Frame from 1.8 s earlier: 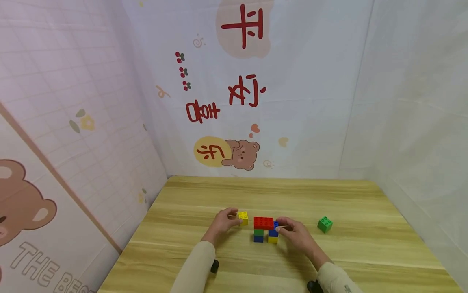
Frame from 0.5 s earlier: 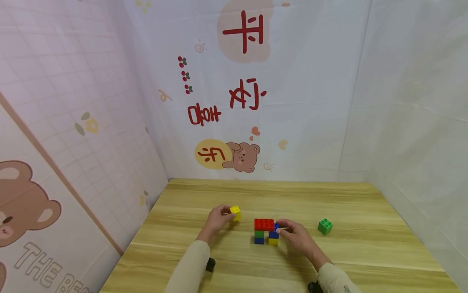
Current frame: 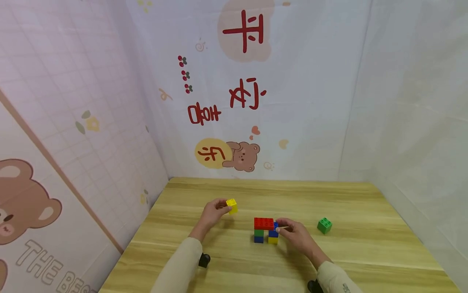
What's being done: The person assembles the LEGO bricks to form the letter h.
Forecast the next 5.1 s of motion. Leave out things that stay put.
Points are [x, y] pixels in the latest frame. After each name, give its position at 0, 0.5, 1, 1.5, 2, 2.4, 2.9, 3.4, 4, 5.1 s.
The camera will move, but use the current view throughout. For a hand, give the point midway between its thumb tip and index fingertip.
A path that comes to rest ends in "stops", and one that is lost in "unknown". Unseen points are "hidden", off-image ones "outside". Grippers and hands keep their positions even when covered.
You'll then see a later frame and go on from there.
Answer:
yellow square LEGO brick: [232, 206] [233, 201] [241, 197] [251, 200] [258, 207] [259, 213] stops
left hand: [230, 205] [231, 200] [239, 197] [249, 200] [256, 207] [258, 213] [259, 217] [260, 218] [260, 219] [260, 223]
right hand: [277, 228] [277, 227] [277, 226] [277, 226] [277, 225] [277, 225] [277, 226] [277, 226] [278, 226] [290, 221]

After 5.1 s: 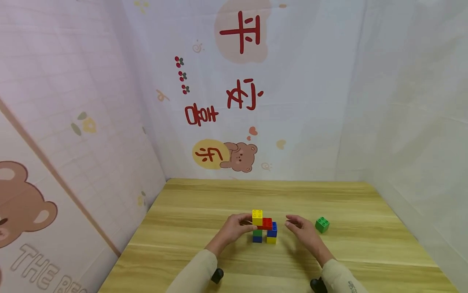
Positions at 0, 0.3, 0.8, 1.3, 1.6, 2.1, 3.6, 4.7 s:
green square LEGO brick: [322, 225] [322, 225] [322, 225] [321, 225] [321, 225] [319, 225] [277, 204] [256, 209]
right hand: [287, 222] [300, 216] [330, 218] [328, 225] [328, 226] [326, 224] [281, 203] [259, 208]

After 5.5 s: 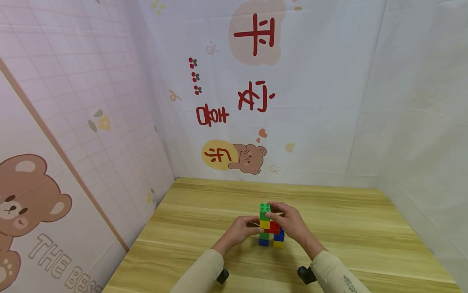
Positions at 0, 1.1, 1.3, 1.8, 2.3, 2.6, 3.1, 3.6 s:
right hand: [267, 211] [268, 212] [268, 211] [270, 212] [286, 219] [284, 228] [283, 232] [283, 233]

